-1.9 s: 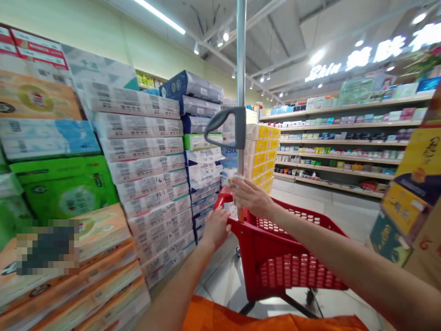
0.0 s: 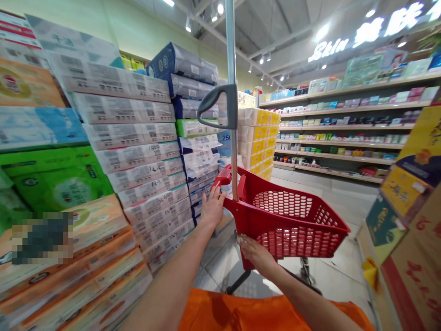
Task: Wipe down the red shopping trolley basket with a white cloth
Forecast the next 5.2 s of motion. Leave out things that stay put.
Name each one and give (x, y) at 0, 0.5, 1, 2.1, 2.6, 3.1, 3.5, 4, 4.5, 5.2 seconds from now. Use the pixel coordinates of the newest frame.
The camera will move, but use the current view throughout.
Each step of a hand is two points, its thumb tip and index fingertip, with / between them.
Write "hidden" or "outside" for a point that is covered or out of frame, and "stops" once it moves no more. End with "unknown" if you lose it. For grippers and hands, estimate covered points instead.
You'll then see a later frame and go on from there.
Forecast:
red shopping trolley: (280, 225) (279, 224) (274, 221) (285, 225) (278, 221) (267, 216) (265, 214) (263, 217) (263, 216) (275, 218)
white cloth: (240, 239) (259, 201) (273, 210) (263, 234) (269, 225) (280, 218) (302, 226) (320, 246) (321, 230) (257, 225)
left hand: (219, 204)/(225, 193) (226, 205)/(226, 190) (242, 217)/(249, 202) (258, 231)/(253, 211) (245, 252)/(247, 245) (268, 249)/(271, 240) (282, 252)/(286, 243) (302, 255)/(308, 244) (290, 248)/(294, 236) (240, 241)/(241, 225)
right hand: (244, 245)/(233, 242) (258, 213)/(250, 204) (279, 218)/(270, 208) (264, 234)/(260, 224) (272, 234)/(262, 224) (283, 235)/(273, 225) (306, 241)/(295, 231) (322, 249)/(310, 240) (325, 242)/(315, 229) (258, 233)/(249, 226)

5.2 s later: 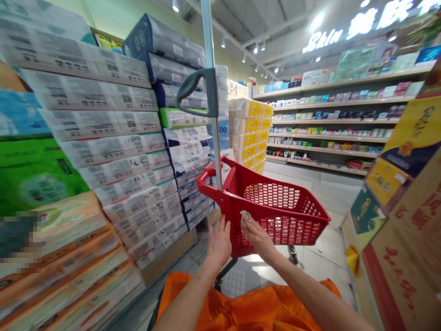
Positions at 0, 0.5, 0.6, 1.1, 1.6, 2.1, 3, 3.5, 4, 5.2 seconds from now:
red shopping trolley: (265, 211) (267, 212) (269, 215) (266, 220) (277, 224) (276, 221) (266, 217) (272, 222) (266, 224) (263, 217)
white cloth: (245, 221) (219, 192) (216, 208) (248, 202) (263, 208) (229, 187) (286, 211) (299, 201) (257, 193) (268, 193)
left hand: (227, 237)/(230, 221) (206, 225)/(207, 208) (204, 220)/(204, 203) (218, 200)/(218, 194) (229, 209)/(224, 203) (233, 206)/(230, 201) (286, 221)/(272, 202) (261, 213)/(252, 193) (264, 209)/(254, 182) (271, 195)/(266, 190)
right hand: (246, 228)/(237, 221) (223, 212)/(213, 205) (221, 216)/(210, 211) (247, 208)/(239, 200) (262, 214)/(255, 204) (241, 195)/(227, 191) (297, 212)/(282, 207) (294, 212)/(284, 196) unknown

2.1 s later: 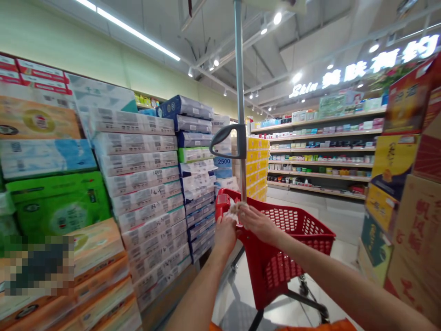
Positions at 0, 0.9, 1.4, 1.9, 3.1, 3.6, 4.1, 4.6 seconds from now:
red shopping trolley: (277, 241) (268, 236) (273, 241) (268, 243) (266, 239) stops
white cloth: (236, 211) (283, 230) (293, 222) (259, 215) (268, 216) (272, 218) (243, 213) (244, 213)
left hand: (240, 229)/(237, 225) (285, 240)/(272, 224) (264, 234)/(255, 217) (265, 229)/(255, 206) (271, 218)/(266, 214) (267, 219)/(270, 213) (251, 216)/(254, 210) (250, 217)/(252, 211)
right hand: (246, 218)/(235, 215) (291, 231)/(280, 227) (290, 232)/(281, 218) unknown

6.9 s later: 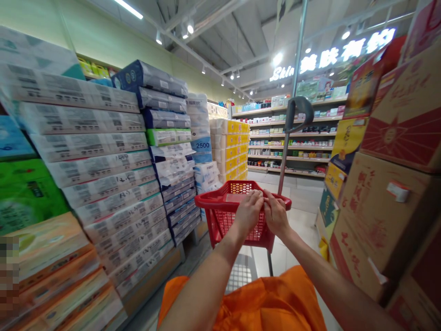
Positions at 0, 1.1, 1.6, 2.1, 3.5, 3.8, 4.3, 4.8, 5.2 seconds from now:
red shopping trolley: (241, 215) (244, 214) (252, 213) (254, 216) (238, 221) stops
white cloth: (263, 196) (281, 196) (292, 189) (294, 193) (290, 196) (256, 210) (272, 206) (272, 237) (252, 230)
left hand: (253, 203)/(258, 195) (238, 207)/(234, 195) (243, 209)/(235, 209) (274, 221)/(269, 210) unknown
right hand: (266, 202)/(263, 189) (281, 200)/(276, 194) (295, 194)/(290, 189) (297, 199)/(291, 197) (285, 205)/(280, 203) (257, 212)/(253, 208) (279, 211)/(273, 205) (277, 238)/(266, 233) (257, 236)/(249, 229)

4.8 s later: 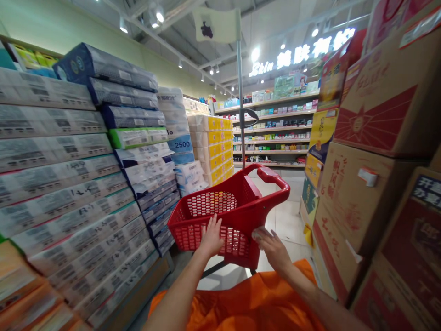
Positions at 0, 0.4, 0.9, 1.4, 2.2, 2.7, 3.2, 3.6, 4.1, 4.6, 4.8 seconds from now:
red shopping trolley: (223, 219) (224, 220) (228, 218) (233, 216) (226, 220) (229, 218) (232, 215) (231, 217) (225, 218) (221, 216) (221, 217)
white cloth: (258, 234) (238, 231) (209, 217) (179, 225) (187, 243) (202, 243) (215, 243) (224, 243) (242, 219) (277, 192) (259, 219)
left hand: (220, 239)/(221, 219) (213, 245)/(215, 223) (198, 262)/(197, 238) (171, 274)/(171, 251) (190, 241)/(192, 242) unknown
right hand: (263, 236)/(252, 231) (244, 236)/(234, 231) (215, 234)/(207, 229) (178, 241)/(173, 237) (191, 253)/(184, 241) unknown

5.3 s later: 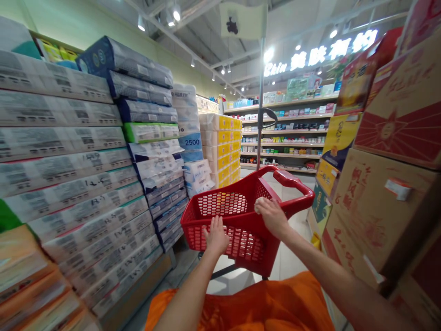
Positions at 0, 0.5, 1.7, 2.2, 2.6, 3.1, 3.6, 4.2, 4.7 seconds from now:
red shopping trolley: (238, 220) (243, 217) (249, 209) (251, 214) (243, 213) (238, 214) (233, 213) stops
white cloth: (259, 205) (259, 204) (248, 232) (247, 231) (239, 233) (224, 238) (226, 236) (218, 231) (253, 233)
left hand: (223, 236)/(221, 217) (207, 240)/(207, 221) (228, 253)/(229, 230) (230, 252)/(232, 229) (243, 241)/(237, 227) (225, 242)/(227, 240) (226, 237)/(229, 234) (220, 237)/(226, 230) (249, 240)/(252, 232)
right hand: (265, 209)/(257, 207) (263, 210)/(254, 205) (255, 237)/(246, 230) (257, 238)/(250, 230) (240, 236)/(239, 224) (252, 244)/(246, 236) (247, 238)/(246, 235) (253, 240)/(246, 222) (264, 240)/(259, 219)

